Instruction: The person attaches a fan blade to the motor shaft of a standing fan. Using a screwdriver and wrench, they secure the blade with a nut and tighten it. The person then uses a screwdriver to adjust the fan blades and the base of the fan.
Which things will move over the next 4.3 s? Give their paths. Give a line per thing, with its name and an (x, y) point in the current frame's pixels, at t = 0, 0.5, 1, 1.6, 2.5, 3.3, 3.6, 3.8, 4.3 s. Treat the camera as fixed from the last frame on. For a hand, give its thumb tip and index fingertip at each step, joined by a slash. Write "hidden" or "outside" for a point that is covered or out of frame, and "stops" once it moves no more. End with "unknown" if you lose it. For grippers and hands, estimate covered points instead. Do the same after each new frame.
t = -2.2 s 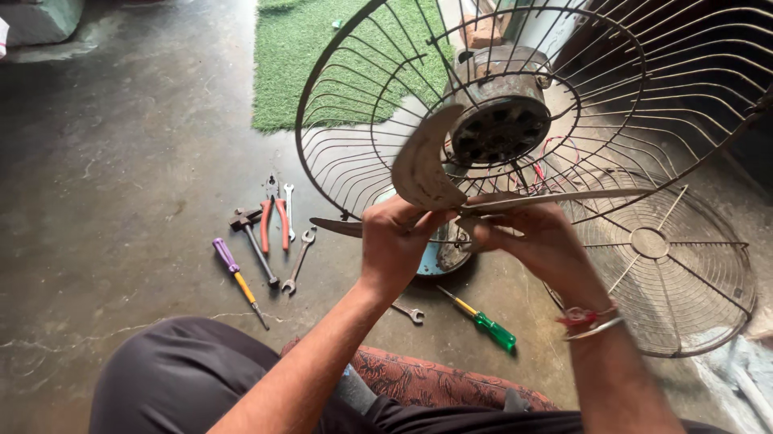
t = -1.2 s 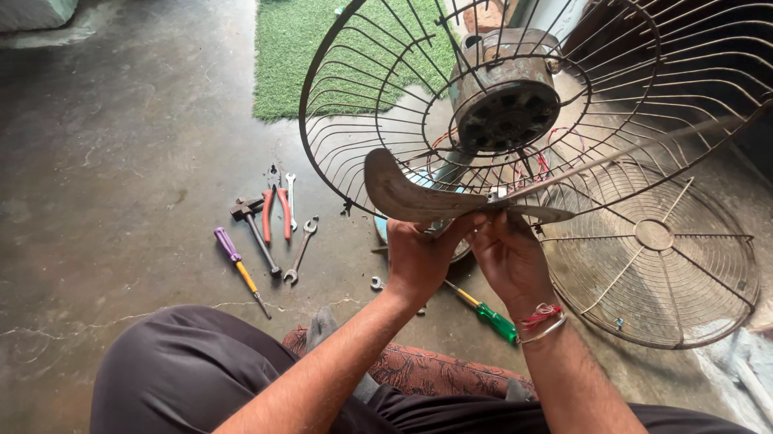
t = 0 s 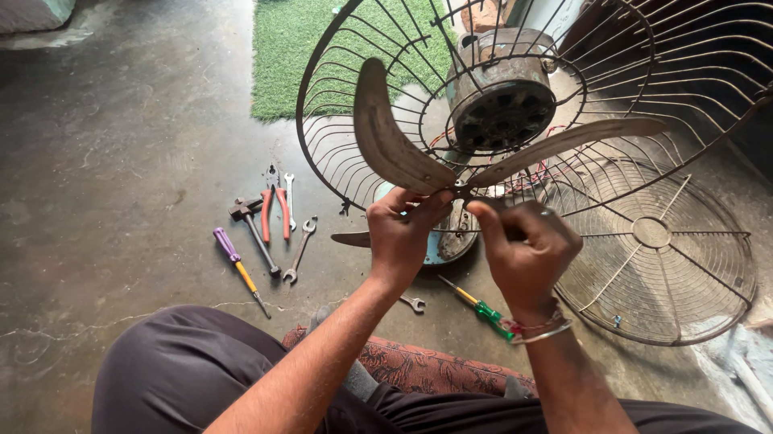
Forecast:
metal four-blade fan propeller: (463, 190) (483, 199) (497, 207) (480, 187) (514, 164) (508, 162) (506, 160) stops
left hand: (446, 195)/(446, 186) (473, 201)/(446, 192) (471, 217)/(457, 197) (462, 190)/(466, 181) (499, 169)/(500, 158) (500, 167)/(497, 155) (500, 164)/(489, 149) (510, 165)/(463, 112) (507, 160)/(485, 126)
right hand: (477, 210)/(494, 222) (486, 215)/(487, 203) (501, 217)/(495, 196) (476, 204)/(479, 221) (519, 170)/(530, 164) (520, 164)/(527, 155) (521, 162)/(535, 158) (515, 157)/(590, 132) (510, 155)/(566, 118)

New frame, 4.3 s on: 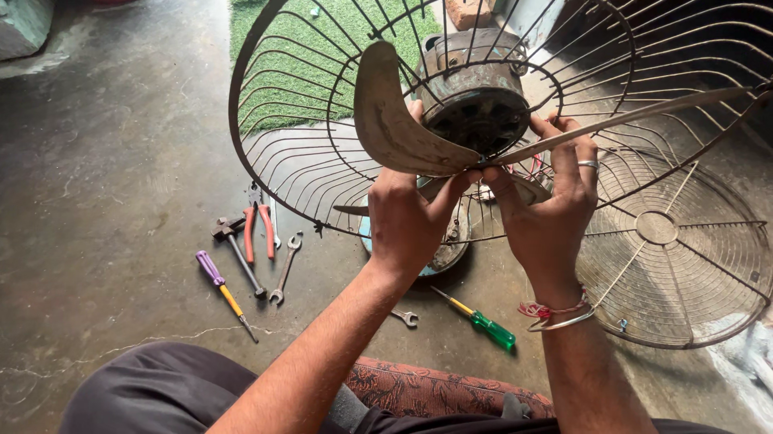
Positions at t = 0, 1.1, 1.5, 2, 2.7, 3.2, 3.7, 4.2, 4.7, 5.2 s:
double open-ended steel wrench: (401, 315) (401, 315) (401, 315) (401, 315) (401, 315) (384, 309) (385, 306) (406, 265) (495, 201) (496, 200)
left hand: (473, 174)/(448, 139) (468, 167)/(427, 123) (426, 190)/(399, 151) (380, 272)/(379, 260) (376, 301)/(370, 285) (375, 295)/(367, 278) (378, 292)/(372, 278) (412, 264)/(415, 248) (450, 179)/(432, 163) (461, 166)/(457, 153)
right hand: (479, 168)/(537, 125) (479, 164)/(535, 139) (490, 185)/(531, 172) (418, 274)/(424, 275) (391, 307)/(392, 295) (397, 298)/(400, 285) (402, 299)/(406, 294) (416, 271)/(421, 265) (480, 215)/(471, 215) (479, 217)/(466, 218)

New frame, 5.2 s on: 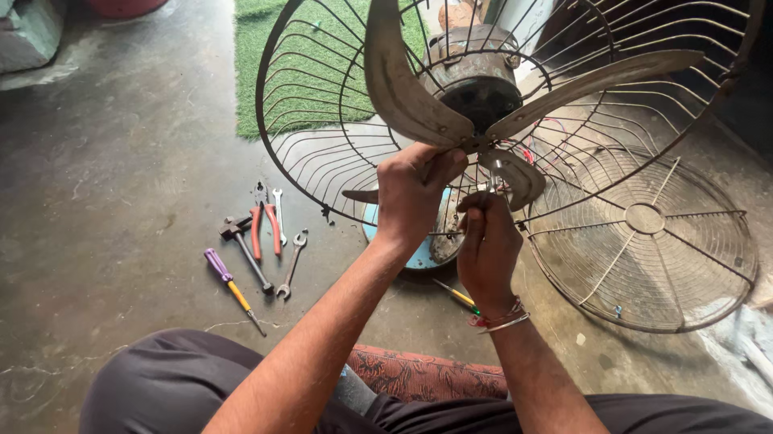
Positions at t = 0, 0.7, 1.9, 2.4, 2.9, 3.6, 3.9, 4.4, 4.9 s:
double open-ended steel wrench: (493, 184) (472, 185) (477, 202) (480, 180) (495, 209) (487, 182) (508, 248) (409, 223) (342, 247)
left hand: (460, 155)/(456, 144) (448, 157)/(449, 145) (447, 156)/(450, 148) (446, 158)/(446, 147) (445, 155)/(447, 147) (446, 159)/(447, 147) (448, 159)/(445, 148) (413, 167)/(404, 154) (303, 223)/(305, 216)
right hand: (477, 204)/(465, 206) (471, 205)/(458, 209) (469, 209)/(458, 207) (469, 204)/(461, 209) (475, 213)/(466, 204) (473, 202)/(473, 202) (489, 220)/(489, 213) (409, 234)/(411, 239) (352, 257)/(359, 259)

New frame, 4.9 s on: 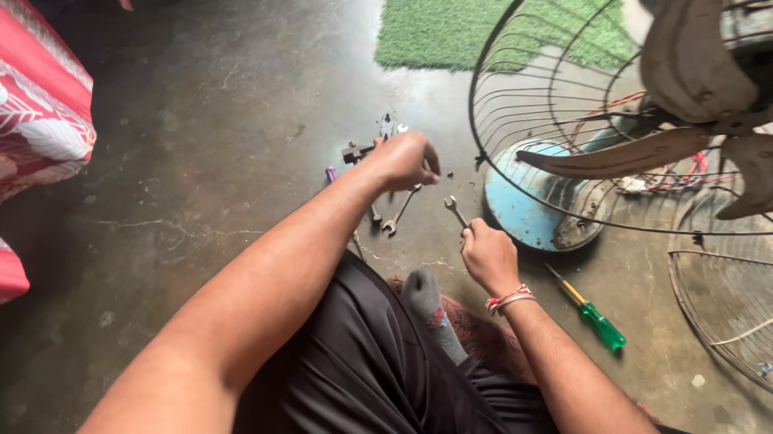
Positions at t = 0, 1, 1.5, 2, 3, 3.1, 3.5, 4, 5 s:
metal four-blade fan propeller: (733, 124) (733, 124) (733, 124) (733, 124) (708, 127) (714, 128) (716, 133) (721, 136) (719, 138)
metal claw hammer: (368, 199) (368, 199) (364, 153) (412, 167) (726, 219) (729, 219) (720, 219) (720, 233) (717, 221)
left hand: (434, 182)/(436, 175) (361, 149)/(354, 142) (365, 138)/(354, 152) (401, 116)/(373, 135) (678, 151)/(672, 135) (680, 152)/(676, 135) (675, 146)/(671, 134) stops
right hand: (465, 230)/(470, 233) (361, 185)/(378, 172) (369, 167)/(381, 169) (427, 182)/(424, 186) (691, 218)/(660, 227) (699, 219)/(657, 227) (700, 215)/(655, 223) (705, 222)/(671, 207) (694, 217)/(663, 209)

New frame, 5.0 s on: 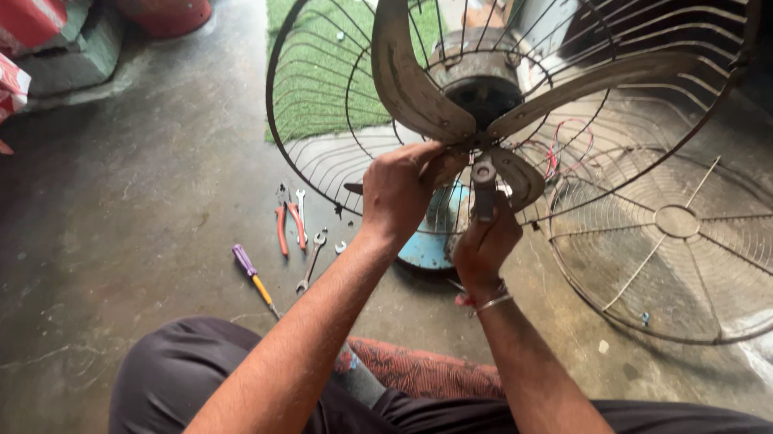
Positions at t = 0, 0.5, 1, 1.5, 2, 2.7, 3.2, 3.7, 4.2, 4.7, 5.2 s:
metal claw hammer: (483, 204) (489, 187) (440, 224) (417, 253) (417, 263) (416, 263) (418, 272) (421, 281) (423, 289) stops
small dark bolt: (324, 230) (324, 230) (324, 230) hidden hidden hidden hidden hidden (336, 207) (364, 209) (390, 240)
left hand: (450, 157)/(445, 149) (447, 155)/(445, 143) (425, 158)/(421, 146) (378, 248)/(361, 242) (309, 249)/(306, 242) (317, 233)/(318, 223) (315, 221)/(321, 215) (319, 219)/(321, 207) (323, 203)/(330, 201) (359, 210)/(363, 205) (385, 244)/(388, 240)
right hand: (489, 203)/(477, 202) (476, 195)/(469, 206) (450, 223)/(443, 232) (403, 250)/(419, 258) (401, 264)/(406, 262) (390, 266)/(399, 263) (362, 214)/(362, 209) (333, 212)/(330, 205) (338, 205)/(337, 208) (361, 217)/(364, 216) (384, 247)/(383, 238)

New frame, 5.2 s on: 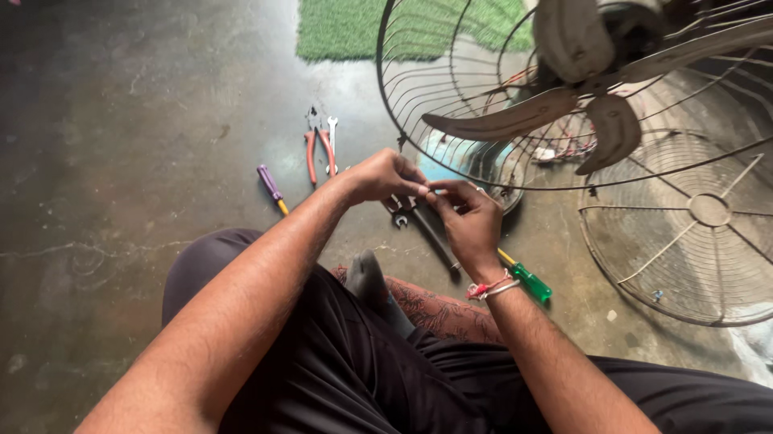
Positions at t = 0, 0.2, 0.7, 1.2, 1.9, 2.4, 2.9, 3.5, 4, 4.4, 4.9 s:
metal four-blade fan propeller: (597, 84) (597, 84) (597, 84) (576, 109) stops
small dark bolt: (432, 190) (452, 191) (554, 155) (596, 95) hidden hidden hidden hidden hidden hidden hidden
left hand: (423, 194)/(424, 191) (448, 193)/(451, 196) (531, 135)/(529, 133) (569, 116)/(562, 93) (559, 108)/(557, 97) stops
right hand: (431, 195)/(432, 186) (458, 195)/(457, 186) (557, 157)/(561, 146) (600, 86)/(598, 81) (578, 94)/(593, 77) (574, 96)/(594, 75) (580, 96)/(588, 79) (571, 92)/(597, 78) (578, 85)/(588, 83) (583, 89)/(592, 78) (588, 89)/(589, 76)

